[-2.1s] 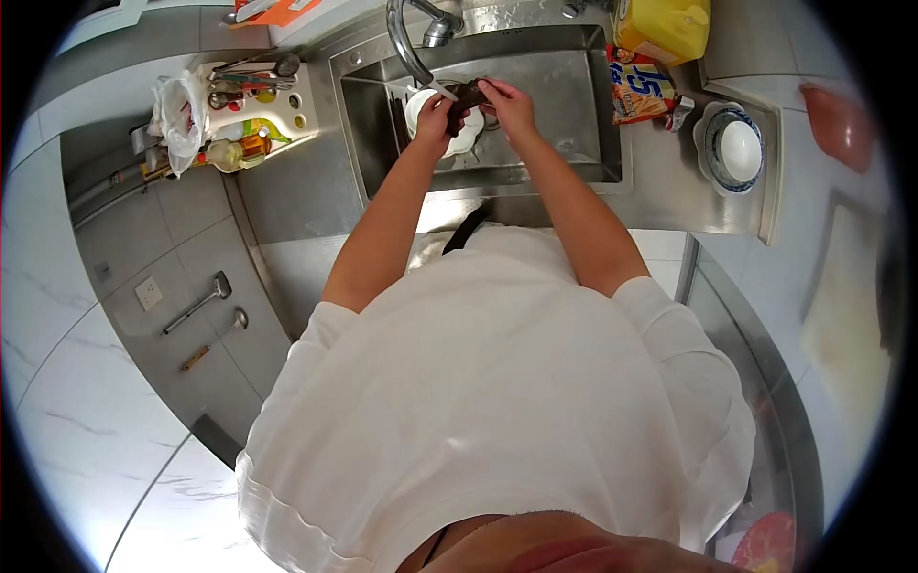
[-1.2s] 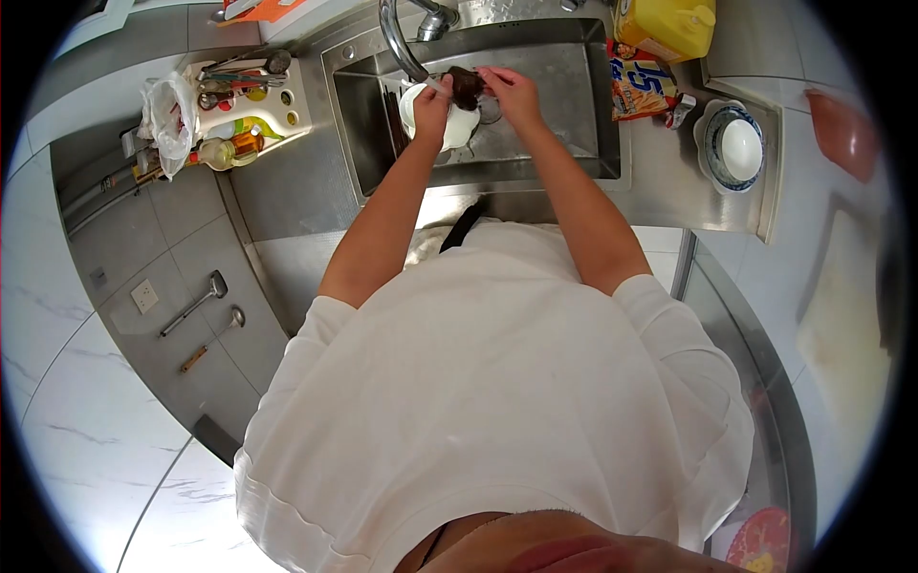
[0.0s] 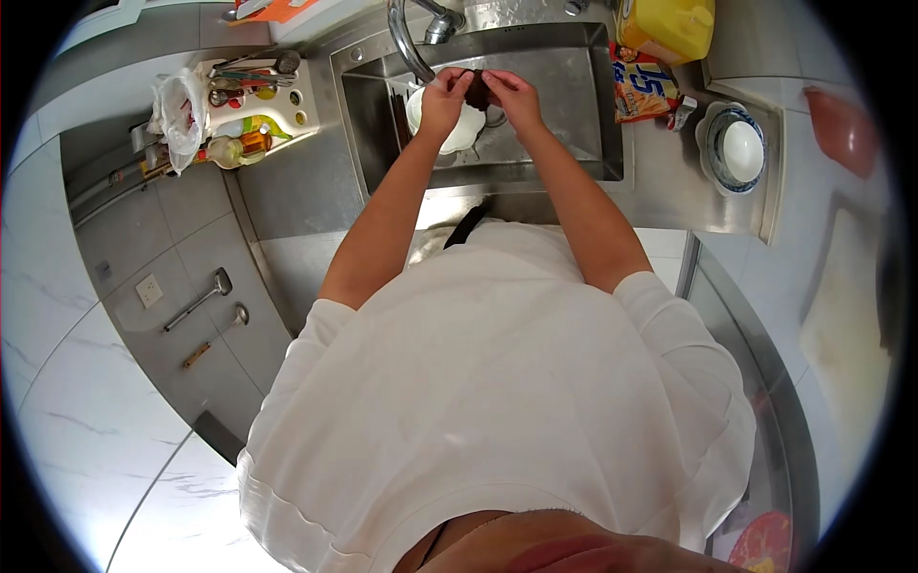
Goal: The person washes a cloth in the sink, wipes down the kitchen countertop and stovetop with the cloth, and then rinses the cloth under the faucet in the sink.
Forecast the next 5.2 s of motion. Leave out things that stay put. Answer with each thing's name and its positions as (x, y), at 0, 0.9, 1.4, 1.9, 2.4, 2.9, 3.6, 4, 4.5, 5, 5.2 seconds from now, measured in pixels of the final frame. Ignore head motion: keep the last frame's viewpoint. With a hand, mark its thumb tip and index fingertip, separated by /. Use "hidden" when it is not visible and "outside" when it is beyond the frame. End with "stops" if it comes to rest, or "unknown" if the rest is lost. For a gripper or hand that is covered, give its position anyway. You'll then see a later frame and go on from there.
brown cloth: (478, 90) (476, 91) (469, 71) (467, 80) (470, 89) (460, 77) (480, 91) (475, 107) (463, 95) (471, 106) (465, 100)
left hand: (472, 74)/(472, 75) (471, 75)/(473, 68) (484, 81)/(484, 80) (444, 78)/(455, 76) (422, 47)/(438, 73) (427, 45)/(443, 64) (472, 108)/(464, 68) (470, 107)/(474, 92) (472, 121)/(467, 115) (464, 100)/(473, 84) (456, 105)/(462, 91)
right hand: (486, 74)/(483, 71) (476, 67)/(480, 63) (488, 45)/(480, 41) (564, 53)/(557, 53) (506, 96)/(499, 93) (471, 98)/(468, 107) (471, 94)/(473, 97) (466, 123)/(471, 119) (476, 104)/(464, 75) (455, 106)/(448, 107) (447, 116)/(457, 123)

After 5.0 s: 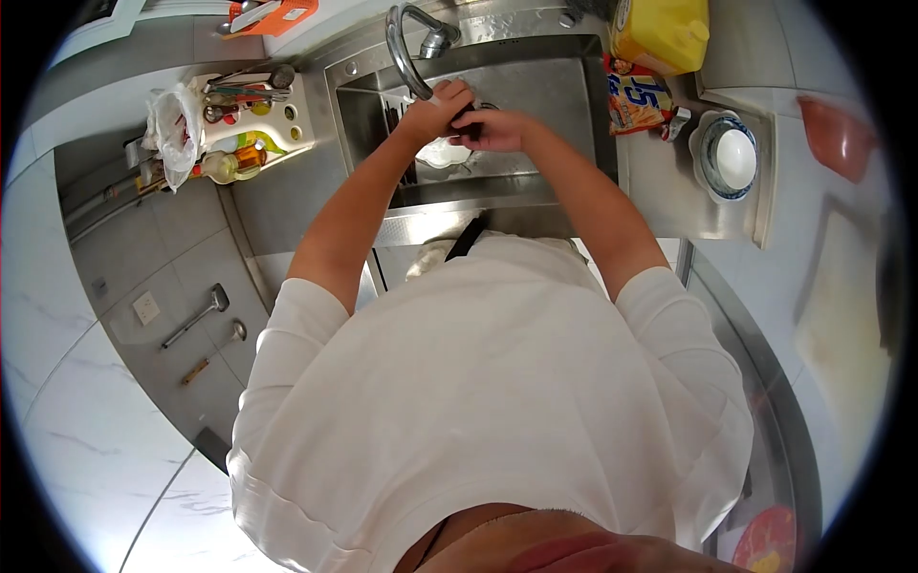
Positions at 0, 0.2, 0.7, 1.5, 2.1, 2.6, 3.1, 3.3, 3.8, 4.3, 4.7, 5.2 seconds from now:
left hand: (461, 116)/(470, 99) (452, 121)/(458, 107) (474, 145)/(468, 143) (460, 122)/(461, 114) (454, 138)/(457, 127) (453, 127)/(454, 113) (466, 146)/(456, 142) (450, 136)/(446, 125) (464, 124)/(464, 110) (458, 145)/(457, 139) (473, 119)/(479, 109) (458, 136)/(462, 117)
right hand: (452, 123)/(445, 123) (444, 132)/(453, 140) (467, 118)/(459, 104) (455, 139)/(459, 144) (459, 131)/(447, 102) (440, 142)/(447, 143) (461, 129)/(457, 110) (448, 136)/(440, 101) (451, 146)/(450, 146) (460, 136)/(455, 105) (459, 130)/(452, 129) (465, 125)/(458, 107)

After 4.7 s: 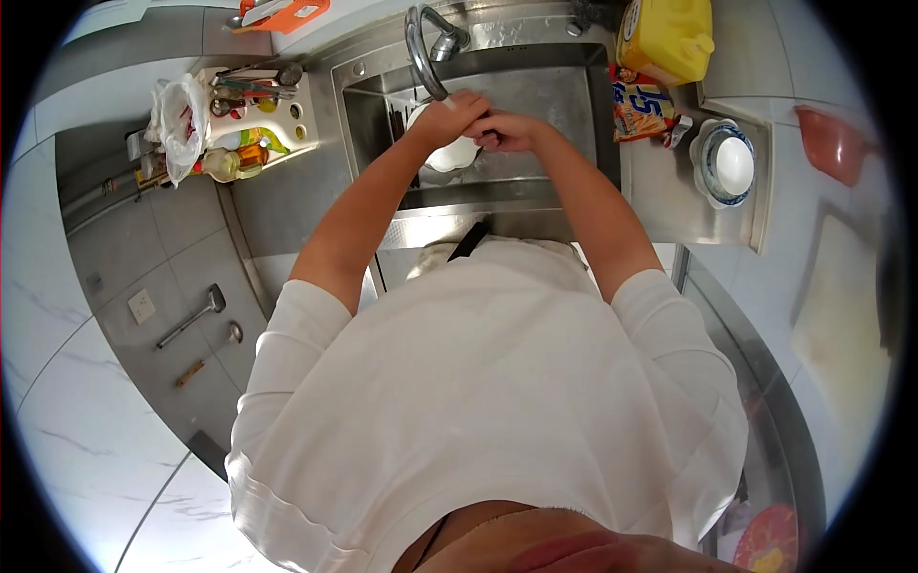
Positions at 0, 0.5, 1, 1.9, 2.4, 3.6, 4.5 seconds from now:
brown cloth: (488, 133) (466, 123) (489, 143) (472, 158) (489, 153) (498, 142) (495, 153)
left hand: (483, 122)/(489, 113) (465, 140)/(469, 121) (431, 71)/(424, 62) (466, 166)/(468, 151) (491, 175)/(478, 169) (488, 150)/(485, 144) (511, 179)/(481, 169)
right hand: (468, 133)/(461, 133) (474, 129)/(466, 111) (488, 157)/(488, 139) (469, 169)/(473, 169) (487, 143)/(478, 130) (503, 148)/(505, 142) (494, 139)/(485, 136)

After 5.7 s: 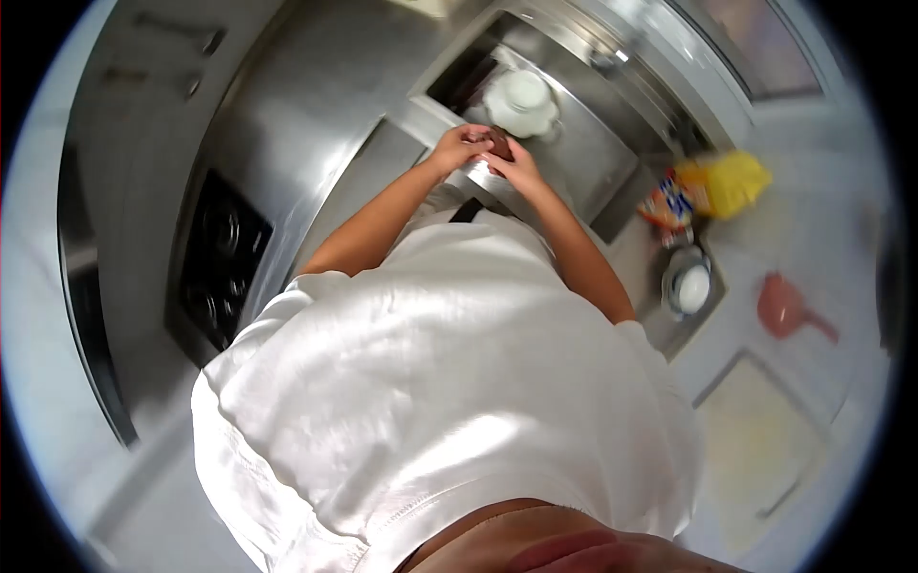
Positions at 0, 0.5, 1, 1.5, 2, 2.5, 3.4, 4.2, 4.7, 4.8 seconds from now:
brown cloth: (495, 146) (359, 199) (279, 297) (272, 299) (299, 241) (288, 186) (266, 111) (264, 181) (353, 58) (364, 54)
left hand: (491, 143)/(489, 131) (349, 219)/(349, 203) (291, 307)/(286, 288) (255, 306)/(262, 298) (286, 249)/(289, 247) (287, 219)/(273, 213) (281, 186)/(276, 175) (266, 200)/(262, 191) (313, 154)/(311, 143) (313, 156)/(310, 145)
right hand: (484, 153)/(483, 138) (356, 184)/(358, 175) (273, 292)/(264, 288) (273, 282)/(276, 276) (300, 222)/(302, 215) (282, 210)/(267, 201) (237, 115)/(232, 103) (250, 204)/(240, 192) (339, 58)/(336, 42) (347, 52)/(349, 35)

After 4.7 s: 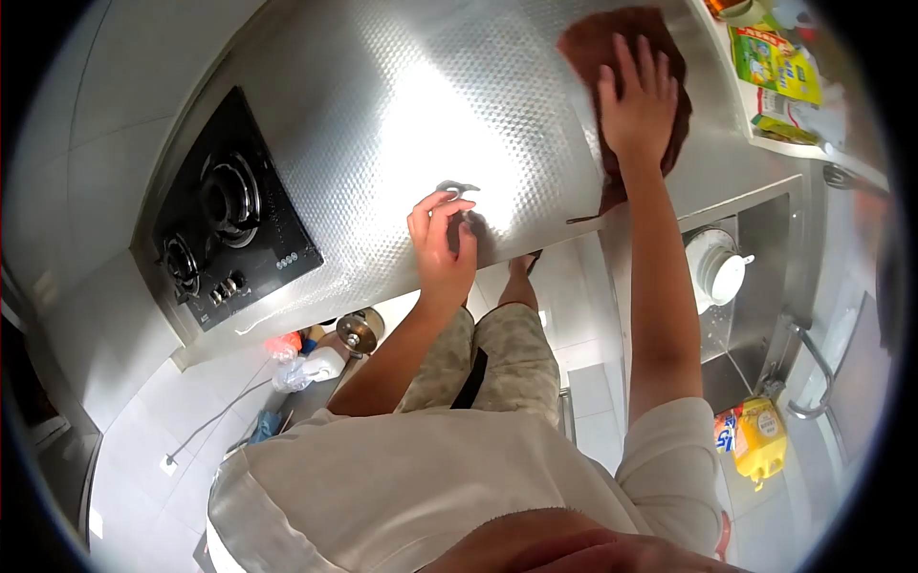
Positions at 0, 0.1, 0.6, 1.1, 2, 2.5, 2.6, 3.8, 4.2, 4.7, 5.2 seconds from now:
brown cloth: (628, 97) (649, 108) (388, 39) (625, 31) (366, 272) (291, 325) (282, 328) (230, 347) (223, 346) (207, 327) (202, 328)
left hand: (462, 228)/(470, 208) (460, 229)/(467, 208) (425, 207)/(422, 179) (441, 218)/(446, 198) (372, 337)/(360, 323) (342, 382)/(327, 373) (334, 380)/(319, 372) (273, 380)/(262, 378) (265, 388)/(253, 388) (243, 362)/(233, 362) (225, 355)/(213, 354)
right hand: (604, 69)/(619, 38) (623, 72)/(645, 48) (354, 51)/(348, 26) outside (341, 301)/(323, 275) (283, 338)/(260, 325) (278, 341)/(255, 329) (230, 354)/(216, 343) (224, 352)/(211, 343) (198, 337)/(185, 325) (206, 331)/(191, 325)

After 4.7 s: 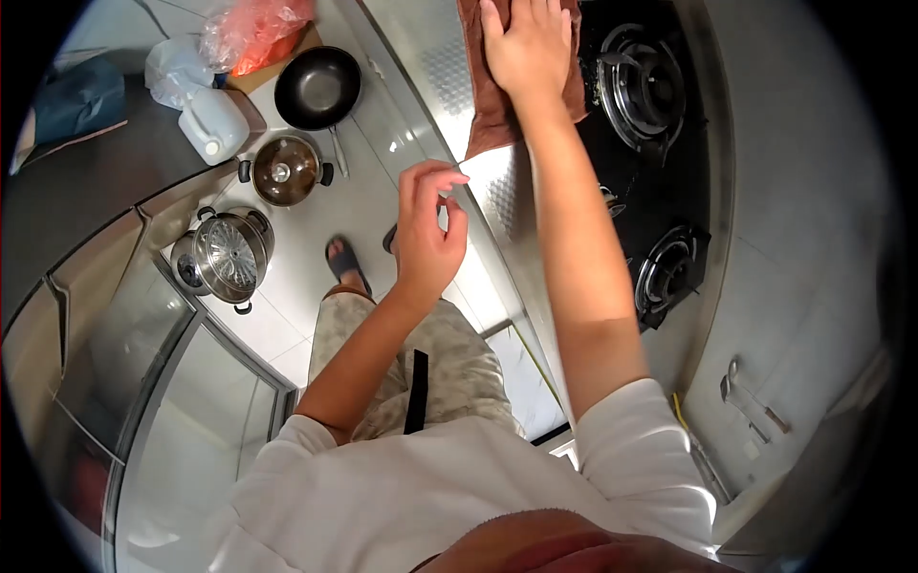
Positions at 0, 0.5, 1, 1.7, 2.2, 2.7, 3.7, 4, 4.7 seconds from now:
brown cloth: (522, 69) (550, 88) (558, 92) (562, 70) (573, 127) (562, 109) (573, 122) (579, 106) (581, 111)
left hand: (451, 202)/(462, 179) (505, 183)/(532, 165) (513, 185)/(541, 172) (560, 135)/(591, 123) (547, 161)/(571, 141) (555, 135)/(569, 93) (573, 138)/(586, 97) (567, 95)/(586, 70) (566, 110)/(586, 82)
right hand: (490, 3)/outside (524, 71)/(548, 26) (526, 91)/(546, 42) (530, 58)/(566, 9) (543, 163)/(575, 109) (552, 139)/(576, 101) (563, 130)/(591, 94) (556, 89)/(593, 59) (560, 112)/(594, 79)

